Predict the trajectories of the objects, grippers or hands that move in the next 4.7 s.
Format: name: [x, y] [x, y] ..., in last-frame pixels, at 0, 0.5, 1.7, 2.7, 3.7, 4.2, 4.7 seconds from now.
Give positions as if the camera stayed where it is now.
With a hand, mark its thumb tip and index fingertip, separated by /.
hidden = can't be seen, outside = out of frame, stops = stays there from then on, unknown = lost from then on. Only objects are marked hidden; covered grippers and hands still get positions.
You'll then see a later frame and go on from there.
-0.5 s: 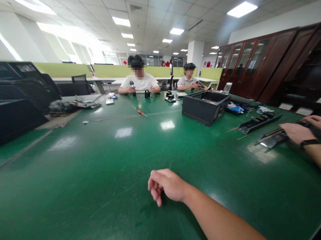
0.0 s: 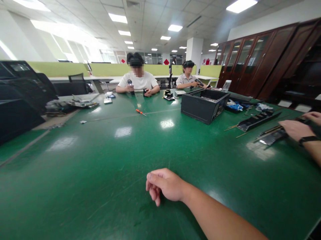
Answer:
gray roller with black shaft: hidden [119, 194] [144, 187] [143, 186] [142, 186] stops
right hand: [146, 174]/[148, 191] [150, 192]/[146, 176] [149, 189]/[147, 185] [149, 189]/[149, 185] [149, 187]/[150, 183] stops

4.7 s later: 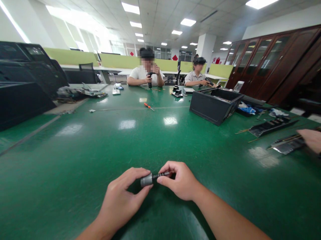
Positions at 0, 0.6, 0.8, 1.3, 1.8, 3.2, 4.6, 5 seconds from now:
small metal coil spring: [162, 175] [164, 173] [164, 172] [165, 172] [165, 171] [165, 170] stops
right hand: [158, 181]/[159, 177] [159, 178]/[161, 176] [160, 178]/[161, 175] [160, 177]/[161, 174] [160, 176]/[161, 174] [161, 175]/[162, 172] stops

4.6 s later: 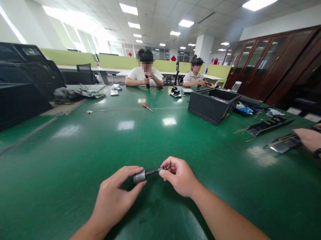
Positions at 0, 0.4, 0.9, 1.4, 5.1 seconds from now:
right hand: [159, 173]/[161, 170] [159, 173]/[161, 170] [159, 173]/[161, 170] [159, 173]/[161, 170] [154, 199]/[149, 197]

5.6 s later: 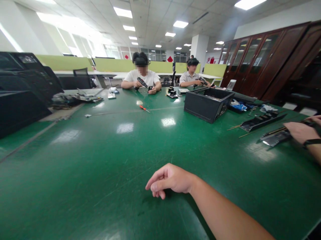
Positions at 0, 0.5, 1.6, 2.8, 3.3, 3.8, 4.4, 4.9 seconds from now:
gray roller with black shaft: hidden [124, 186] [149, 179] [148, 178] stops
right hand: [150, 191]/[147, 191] [152, 189]/[147, 172] [155, 183]/[154, 179] [153, 180]/[154, 178] [155, 179]/[155, 178] stops

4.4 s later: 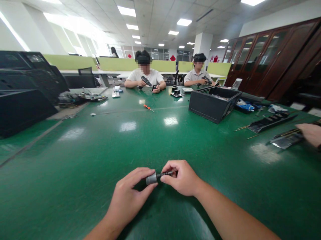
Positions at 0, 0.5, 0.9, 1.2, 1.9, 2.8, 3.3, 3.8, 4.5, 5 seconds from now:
gray roller with black shaft: [153, 179] [153, 178] [152, 178] [152, 178] [151, 177] [150, 176] [150, 175] [149, 175] stops
small metal coil spring: [165, 174] [165, 173] [166, 173] [166, 172] [166, 171] [166, 170] [167, 169] [168, 168] stops
left hand: [154, 181]/[155, 173] [153, 181]/[154, 174] [153, 181]/[154, 174] [152, 180]/[153, 173] [152, 180]/[153, 172] [151, 179]/[152, 172] [151, 179]/[151, 171] [150, 179]/[150, 170] stops
right hand: [162, 180]/[162, 178] [162, 179]/[163, 177] [162, 178]/[163, 176] [162, 178]/[163, 176] [163, 177]/[163, 176] [164, 174]/[164, 173] [164, 173]/[165, 173] [164, 172]/[165, 172] stops

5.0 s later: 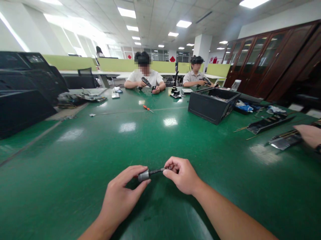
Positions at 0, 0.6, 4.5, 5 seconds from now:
right hand: [164, 172]/[165, 172] [165, 172]/[166, 171] [158, 195]/[151, 191] [156, 196]/[150, 191]

